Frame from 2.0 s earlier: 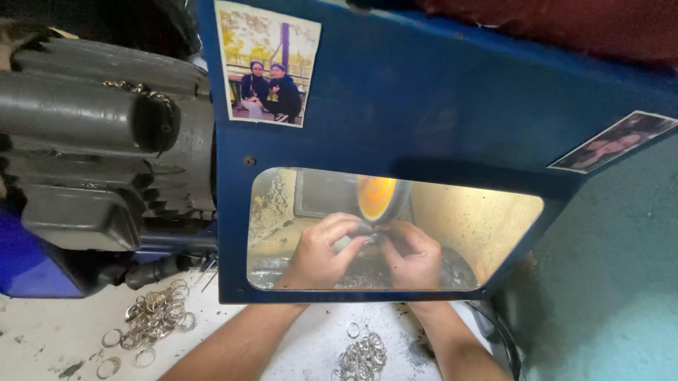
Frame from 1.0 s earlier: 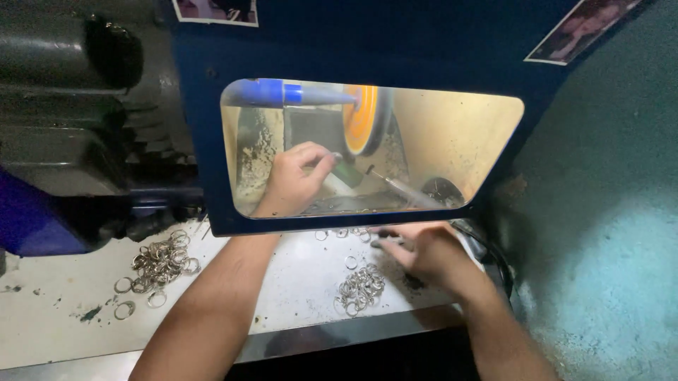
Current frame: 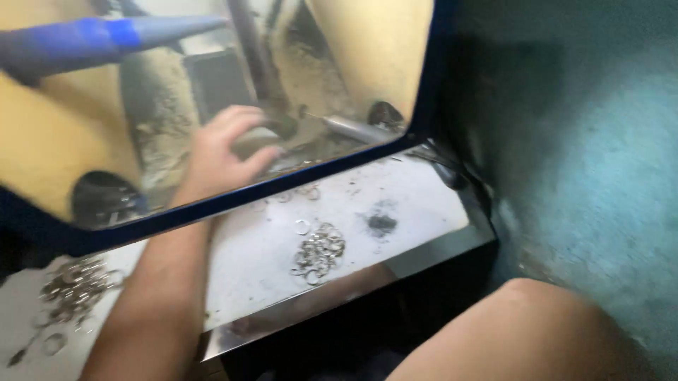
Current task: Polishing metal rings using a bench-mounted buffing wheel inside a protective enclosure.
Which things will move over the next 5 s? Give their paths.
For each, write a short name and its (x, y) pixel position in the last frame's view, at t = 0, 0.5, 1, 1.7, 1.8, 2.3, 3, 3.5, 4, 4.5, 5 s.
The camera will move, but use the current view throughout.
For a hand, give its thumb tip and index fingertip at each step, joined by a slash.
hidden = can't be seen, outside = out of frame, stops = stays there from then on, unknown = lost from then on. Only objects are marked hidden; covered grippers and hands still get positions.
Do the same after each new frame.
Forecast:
silver metal ring: hidden hidden hidden hidden hidden hidden (290, 120) (294, 114) (295, 105) (299, 110) (286, 98)
left hand: (256, 143)/(244, 128) (340, 205)/(341, 172) (319, 180)/(321, 161) (305, 225)/(309, 218) (307, 226)/(312, 221) (292, 188)/(292, 182) (282, 118)/(281, 106) (288, 117)/(279, 101) (288, 97)/(286, 102) (293, 114)/(293, 110) (287, 104)/(289, 102)

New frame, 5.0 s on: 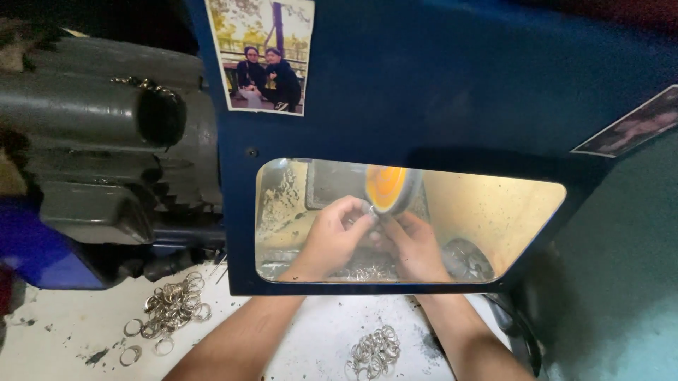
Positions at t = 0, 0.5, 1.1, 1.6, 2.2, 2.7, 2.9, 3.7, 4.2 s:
silver metal ring: (374, 212) (378, 217) (379, 220) (374, 216) (383, 227) (374, 218) (371, 213) (375, 217) (381, 224)
left hand: (376, 218)/(377, 216) (375, 218)/(379, 218) (379, 228)/(378, 226) (381, 221)/(379, 225) (379, 235)/(373, 233) (372, 222)/(374, 218) (371, 220)/(373, 218) (376, 220)/(380, 218) (379, 228)/(381, 227)
right hand: (377, 215)/(371, 216) (379, 220)/(374, 219) (382, 227)/(380, 223) (382, 225)/(377, 217) (388, 234)/(387, 226) (384, 223)/(404, 213) (380, 223)/(404, 219) (386, 225)/(409, 214) (383, 234)/(412, 223)

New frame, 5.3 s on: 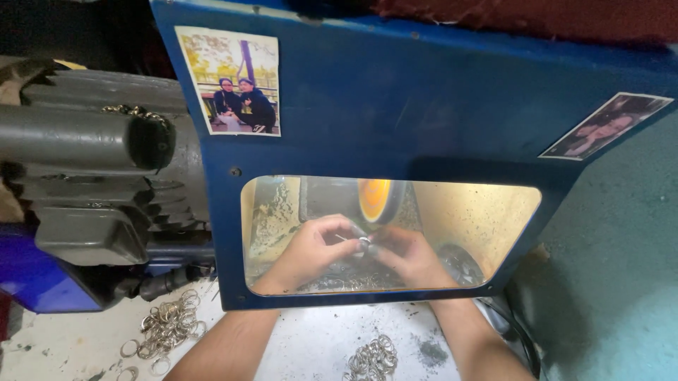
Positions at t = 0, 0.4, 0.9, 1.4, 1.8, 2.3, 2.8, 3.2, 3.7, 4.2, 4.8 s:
silver metal ring: (364, 242) (365, 232) (366, 223) (367, 226) (361, 222) (367, 232) (368, 227) (362, 222) (369, 239) (365, 225) (370, 229)
left hand: (366, 243)/(365, 236) (366, 239)/(365, 232) (364, 225)/(362, 222) (368, 230)/(368, 224) (365, 230)/(366, 222) (368, 241)/(366, 233) (368, 231)/(371, 229) (364, 229)/(367, 226) (363, 241)/(363, 238) (362, 228)/(365, 224) (364, 234)/(353, 217)
right hand: (364, 254)/(360, 247) (370, 240)/(363, 242) (373, 228)/(361, 225) (373, 229)/(366, 229) (365, 226)/(362, 225) (376, 240)/(381, 219) (376, 237)/(385, 212) (373, 230)/(393, 222) (377, 249)/(390, 226) (374, 234)/(392, 213) (377, 239)/(385, 212)

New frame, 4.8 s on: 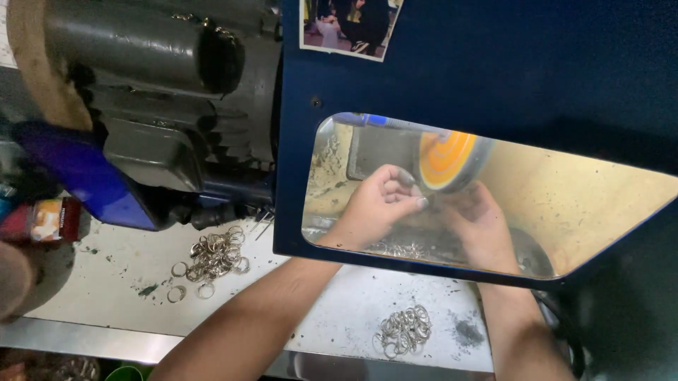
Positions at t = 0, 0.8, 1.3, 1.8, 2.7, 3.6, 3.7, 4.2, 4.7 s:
silver metal ring: (428, 198) (426, 205) (424, 195) (431, 213) (436, 209) (432, 218) (432, 214) (427, 198) (439, 212)
left hand: (423, 203)/(412, 182) (425, 206)/(424, 200) (420, 195)/(426, 194) (429, 214)/(428, 212) (431, 208)/(434, 211) (429, 222)/(424, 216) (428, 217)/(425, 213) (427, 202)/(425, 199) (434, 218)/(430, 215)
right hand: (434, 210)/(446, 183) (434, 218)/(448, 192) (432, 199)/(454, 187) (436, 223)/(462, 195) (436, 212)/(476, 207) (429, 229)/(428, 213) (430, 227)/(429, 211) (422, 206)/(422, 196) (438, 217)/(435, 214)

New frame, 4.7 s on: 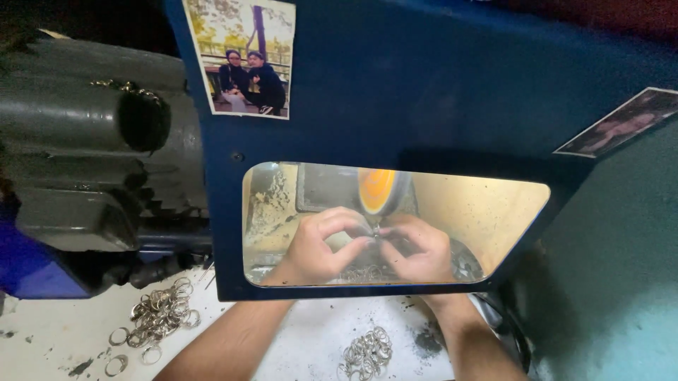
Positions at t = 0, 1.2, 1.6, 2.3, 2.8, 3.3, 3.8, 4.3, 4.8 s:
silver metal ring: (377, 231) (382, 222) (381, 223) (376, 234) (350, 217) (343, 206) (343, 205) (342, 207) (356, 220)
green polishing compound block: hidden hidden hidden hidden (361, 225) (361, 221) (370, 225) (382, 222) (369, 229)
left hand: (373, 237)/(369, 235) (374, 226)/(379, 219) (376, 230)/(380, 225) (369, 240)/(368, 225) (349, 221)/(348, 209) (343, 208)/(340, 197) (344, 204)/(339, 197) (344, 210)/(338, 198) (357, 220)/(353, 214)
right hand: (378, 235)/(374, 234) (381, 225)/(383, 216) (379, 230)/(384, 221) (378, 239)/(375, 233) (360, 238)/(361, 213) (365, 235)/(357, 201) (367, 236)/(361, 214) (377, 230)/(375, 211) (363, 240)/(365, 218)

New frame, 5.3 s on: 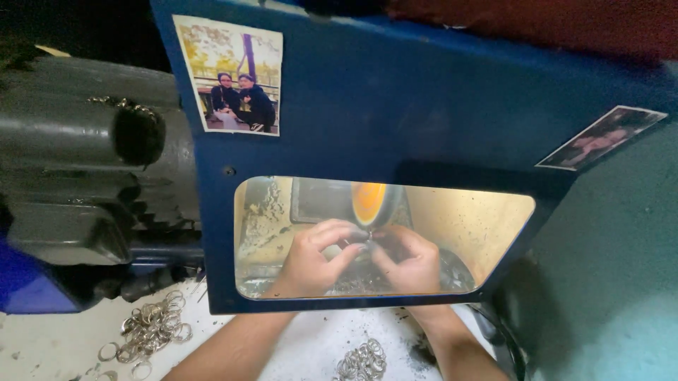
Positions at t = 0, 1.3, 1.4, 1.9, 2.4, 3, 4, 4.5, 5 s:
left hand: (366, 244)/(362, 238) (363, 239)/(362, 235) (368, 244)/(369, 240) (369, 250)/(367, 246) (358, 231)/(358, 229) (361, 246)/(360, 240) (367, 240)/(364, 240) (366, 241)/(367, 239) (371, 246)/(368, 240)
right hand: (366, 243)/(371, 233) (370, 241)/(373, 230) (373, 247)/(377, 237) (372, 252)/(377, 243) (362, 232)/(356, 234) (371, 250)/(374, 242) (373, 241)/(376, 232) (368, 241)/(375, 234) (366, 245)/(374, 241)

